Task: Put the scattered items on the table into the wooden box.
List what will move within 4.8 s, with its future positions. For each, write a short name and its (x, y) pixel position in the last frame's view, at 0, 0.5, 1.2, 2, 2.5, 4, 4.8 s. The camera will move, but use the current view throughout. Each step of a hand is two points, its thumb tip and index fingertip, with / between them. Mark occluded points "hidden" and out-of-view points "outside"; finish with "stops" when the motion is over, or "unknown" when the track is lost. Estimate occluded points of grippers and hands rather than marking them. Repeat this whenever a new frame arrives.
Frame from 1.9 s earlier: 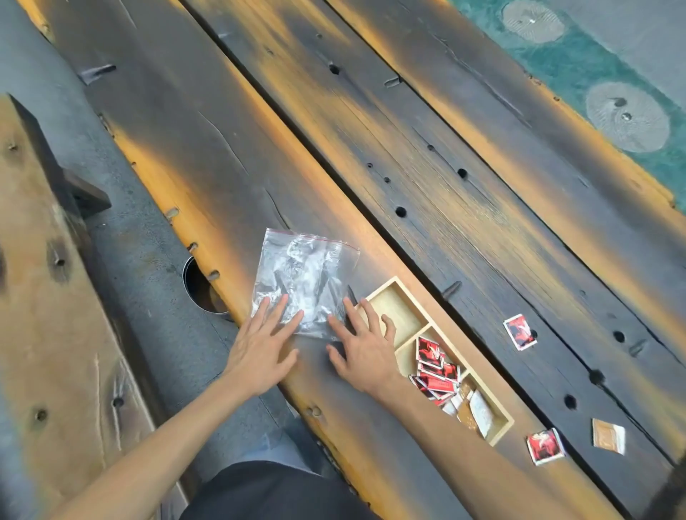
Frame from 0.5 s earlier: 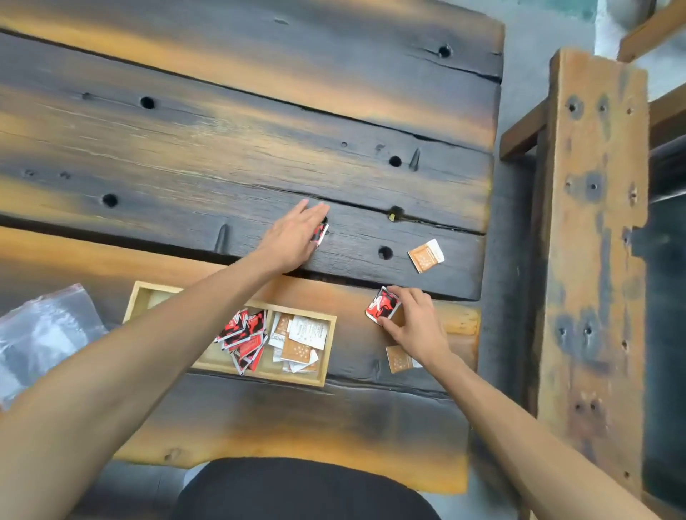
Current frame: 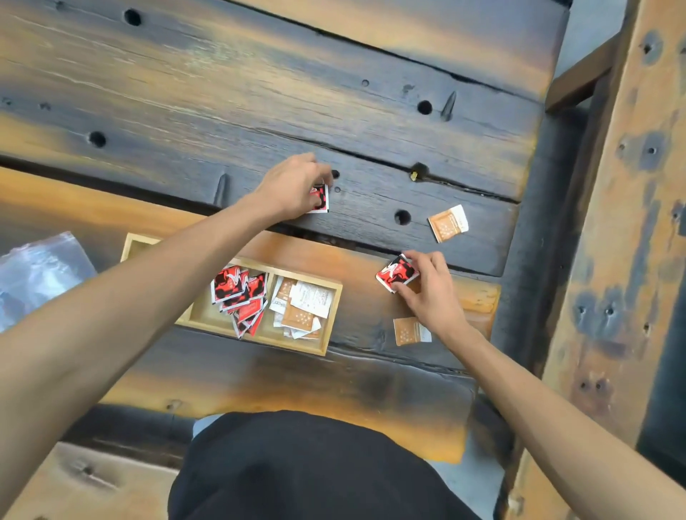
red and black sachet: (318, 198) (238, 250) (222, 283) hidden hidden hidden hidden
red and black sachet: (398, 272) (347, 271) (240, 296) hidden hidden hidden hidden
left hand: (316, 197)/(327, 182) (230, 245)/(227, 229) (212, 287)/(210, 271) (230, 336)/(237, 319) (219, 351)/(225, 326) (227, 355)/(227, 305) (224, 345)/(227, 301)
right hand: (397, 285)/(405, 256) (361, 269)/(358, 252) (251, 294)/(250, 274) (258, 316)/(265, 318) (256, 330)/(253, 319) (234, 325)/(236, 290) (248, 355)/(240, 314)

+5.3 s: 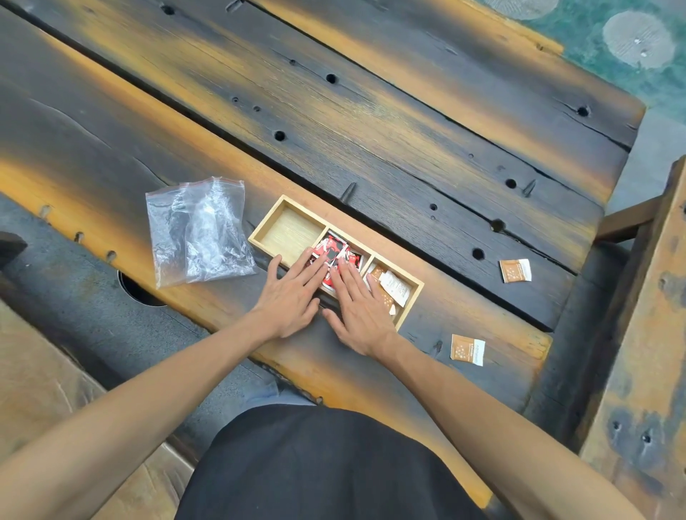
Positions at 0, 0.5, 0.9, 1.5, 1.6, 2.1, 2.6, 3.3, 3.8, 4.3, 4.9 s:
orange and white sachet: (514, 270) (514, 270) (514, 270) (514, 270) (514, 270) (520, 267) (488, 266) (378, 292) (374, 295) hidden hidden
orange and white sachet: (467, 350) (467, 350) (467, 350) (467, 350) (467, 350) (465, 343) (467, 350) (416, 310) (396, 303) hidden hidden
left hand: (319, 297)/(325, 262) (325, 296)/(334, 261) (382, 296)/(393, 260) (499, 282)/(516, 256) (511, 279)/(523, 255) (515, 272)/(523, 253) (483, 261)/(482, 259) (371, 273)/(370, 268) (367, 286)/(373, 275) (365, 320)/(375, 285) (363, 318)/(376, 280)
right hand: (325, 307)/(335, 269) (342, 308)/(344, 277) (432, 304)/(438, 274) (486, 358)/(495, 324) (474, 365)/(480, 330) (470, 354)/(471, 330) (475, 352)/(470, 343) (429, 315)/(424, 303) (400, 314)/(409, 293) (370, 325)/(389, 296) (374, 322)/(391, 294)

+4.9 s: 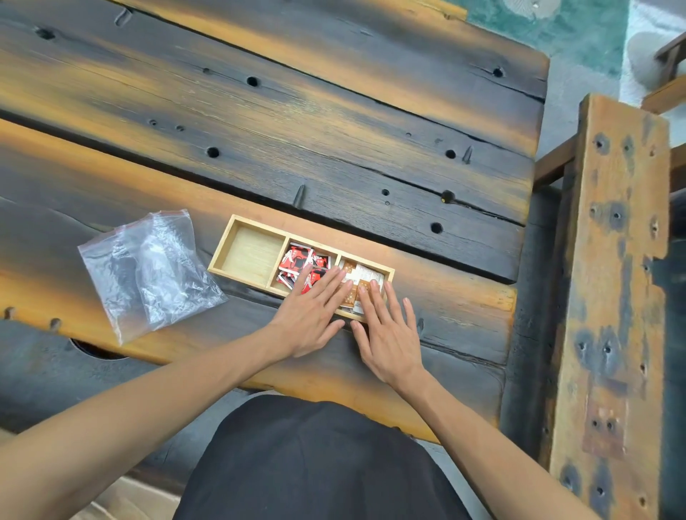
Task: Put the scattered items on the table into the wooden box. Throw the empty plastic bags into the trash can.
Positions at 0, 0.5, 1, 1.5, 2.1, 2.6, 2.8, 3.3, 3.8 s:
clear plastic zip bags: (150, 273) (150, 273) (150, 273) (151, 274) (144, 276) (60, 328) (23, 360) (25, 405) (111, 359)
left hand: (345, 319)/(348, 279) (265, 336)/(250, 295) (110, 324)/(66, 311) (87, 272)/(73, 271) (84, 276)/(94, 278) outside outside outside (79, 380)/(83, 380)
right hand: (356, 321)/(366, 288) (321, 321)/(322, 281) (200, 313)/(197, 280) (151, 254)/(176, 235) (97, 264)/(160, 231) (36, 305)/(63, 295) outside/(7, 340) outside (101, 345)/(108, 341)

